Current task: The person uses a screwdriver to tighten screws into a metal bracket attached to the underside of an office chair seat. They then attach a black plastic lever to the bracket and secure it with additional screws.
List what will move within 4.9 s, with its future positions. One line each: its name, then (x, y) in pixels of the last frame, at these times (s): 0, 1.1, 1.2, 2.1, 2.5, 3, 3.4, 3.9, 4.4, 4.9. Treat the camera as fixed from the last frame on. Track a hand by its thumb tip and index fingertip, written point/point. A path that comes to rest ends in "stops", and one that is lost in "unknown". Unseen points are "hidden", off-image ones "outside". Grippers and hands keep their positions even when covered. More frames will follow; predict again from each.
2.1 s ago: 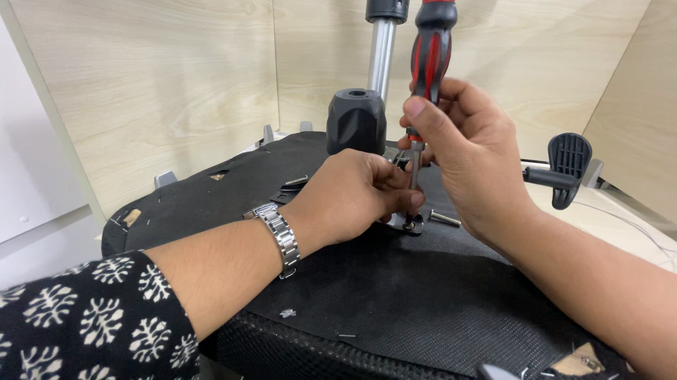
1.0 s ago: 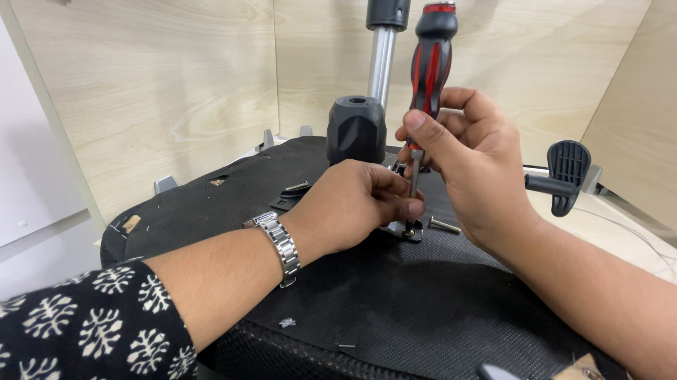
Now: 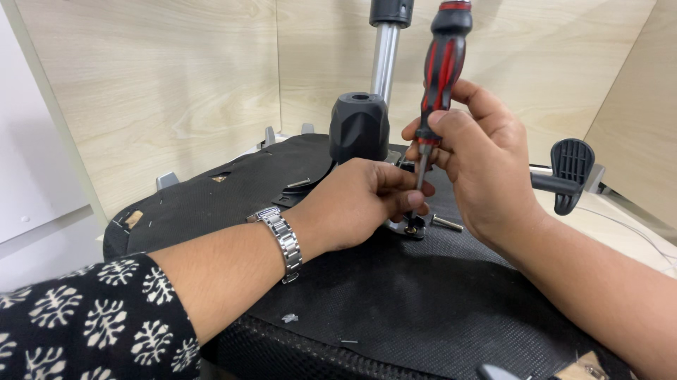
red and black screwdriver: (436, 99) (420, 98) (421, 98) (427, 102) (434, 98) (441, 98) (429, 97) (430, 97) (448, 107) (444, 92)
left hand: (421, 198)/(429, 197) (429, 205)/(409, 206) (436, 194)/(429, 202) (426, 197)/(415, 208) (422, 202)/(417, 208) (433, 209)/(411, 211) (419, 202)/(427, 204) (435, 209)/(411, 210) (424, 204)/(429, 206) (426, 207)/(424, 210)
right hand: (442, 118)/(429, 88) (431, 112)/(423, 79) (440, 113)/(424, 85) (450, 110)/(421, 93) (443, 108)/(412, 89) (419, 113)/(433, 97) (448, 103)/(424, 91) (416, 116)/(436, 84) (475, 102)/(422, 101) (430, 100)/(425, 89)

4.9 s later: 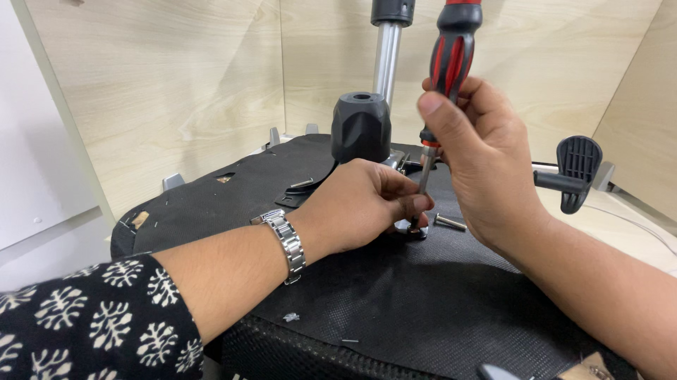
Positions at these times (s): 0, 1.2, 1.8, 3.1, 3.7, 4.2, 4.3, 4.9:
red and black screwdriver: (444, 91) (419, 99) (434, 96) (435, 102) (428, 100) (438, 101) stops
left hand: (427, 206)/(426, 209) (435, 211)/(408, 211) (430, 206)/(425, 205) (430, 206)/(412, 203) (426, 196)/(431, 198) (434, 204)/(411, 202) (434, 206)/(409, 203) (422, 203)/(419, 202)
right hand: (430, 99)/(425, 88) (415, 115)/(426, 101) (446, 95)/(416, 89) (412, 118)/(422, 96) (450, 106)/(421, 92) (407, 123)/(417, 96) (409, 119)/(425, 95) (445, 115)/(428, 98)

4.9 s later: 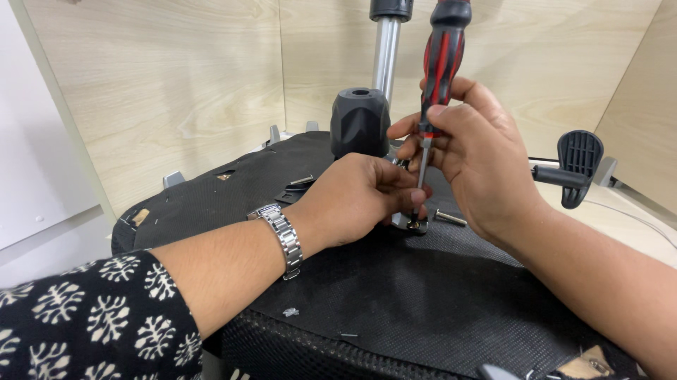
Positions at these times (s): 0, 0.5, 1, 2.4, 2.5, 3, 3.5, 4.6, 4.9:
red and black screwdriver: (436, 95) (424, 94) (439, 91) (424, 92) (415, 92) (431, 97) (431, 96) (419, 96) (420, 94)
left hand: (421, 199)/(418, 198) (425, 203)/(408, 199) (424, 200)/(417, 199) (433, 203)/(411, 202) (434, 204)/(404, 203) (419, 201)/(424, 197) (435, 206)/(413, 204) (431, 202)/(404, 204) (424, 209)/(398, 209)
right hand: (443, 110)/(426, 94) (413, 117)/(425, 87) (428, 106)/(416, 90) (414, 111)/(416, 86) (412, 111)/(417, 86) (461, 103)/(415, 87) (412, 117)/(422, 89) (407, 117)/(411, 93) (430, 110)/(421, 85)

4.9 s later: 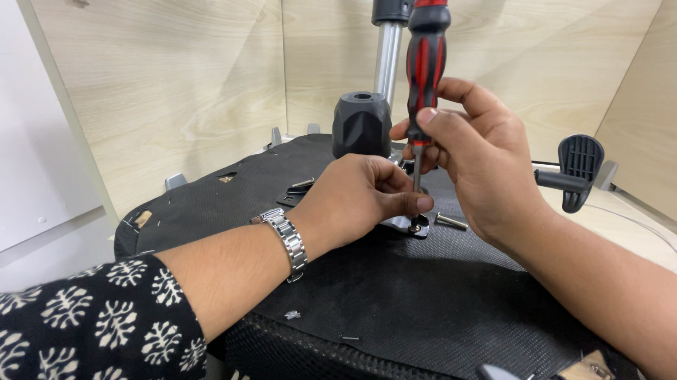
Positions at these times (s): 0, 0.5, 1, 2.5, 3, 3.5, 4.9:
red and black screwdriver: (422, 98) (434, 97) (420, 98) (432, 97) (409, 103) (440, 99) (444, 99)
left hand: (425, 212)/(399, 211) (424, 208)/(410, 206) (434, 211)/(400, 213) (422, 200)/(418, 203) (432, 208)/(395, 215) (422, 198)/(426, 198) (421, 206)/(421, 199)
right hand: (431, 114)/(423, 88) (433, 107)/(416, 95) (435, 115)/(420, 87) (435, 110)/(413, 97) (408, 131)/(410, 86) (454, 120)/(425, 85) (463, 95)/(426, 85)

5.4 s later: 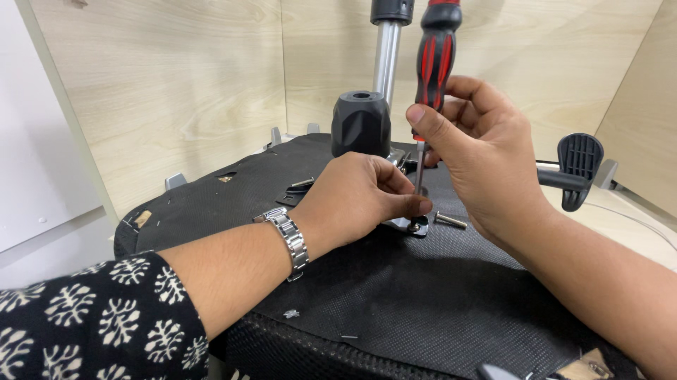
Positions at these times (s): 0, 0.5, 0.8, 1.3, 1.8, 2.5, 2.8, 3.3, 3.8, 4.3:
left hand: (431, 211)/(406, 209) (427, 200)/(421, 199) (434, 207)/(408, 211) (430, 192)/(422, 188) (431, 202)/(406, 205) (426, 194)/(423, 193) (429, 199)/(414, 203) (434, 207)/(397, 215) (427, 196)/(421, 203) (439, 203)/(409, 208)
right hand: (418, 111)/(427, 89) (455, 103)/(427, 82) (404, 119)/(405, 99) (450, 105)/(419, 93) (410, 116)/(408, 97) (454, 107)/(418, 92) (414, 109)/(405, 100) (425, 107)/(419, 92) (456, 99)/(419, 92) (422, 107)/(424, 89)

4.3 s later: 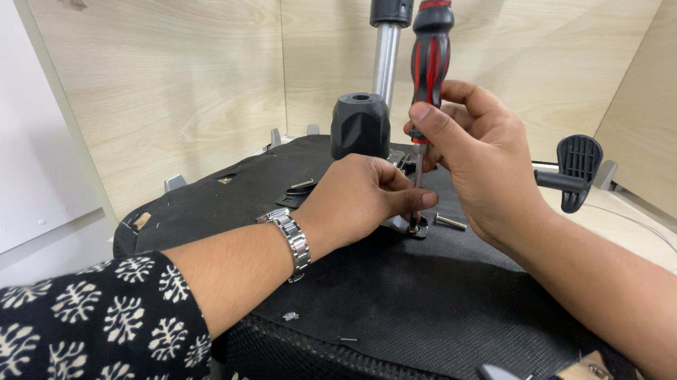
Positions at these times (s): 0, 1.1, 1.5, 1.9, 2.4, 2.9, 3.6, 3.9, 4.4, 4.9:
red and black screwdriver: (426, 98) (443, 103) (429, 100) (417, 101) (420, 104) (425, 101) (419, 103) (440, 102) (431, 102) (418, 101)
left hand: (440, 204)/(410, 209) (438, 207)/(414, 209) (434, 205)/(409, 211) (423, 197)/(415, 203) (431, 201)/(409, 205) (423, 201)/(419, 199) (432, 210)/(402, 210) (423, 201)/(415, 191) (425, 206)/(409, 202) (431, 212)/(404, 213)
right hand: (423, 110)/(424, 91) (411, 121)/(425, 100) (417, 119)/(413, 92) (423, 117)/(412, 87) (404, 131)/(410, 97) (438, 121)/(413, 97) (412, 130)/(416, 105) (447, 121)/(423, 92) (413, 119)/(413, 100) (422, 124)/(414, 103)

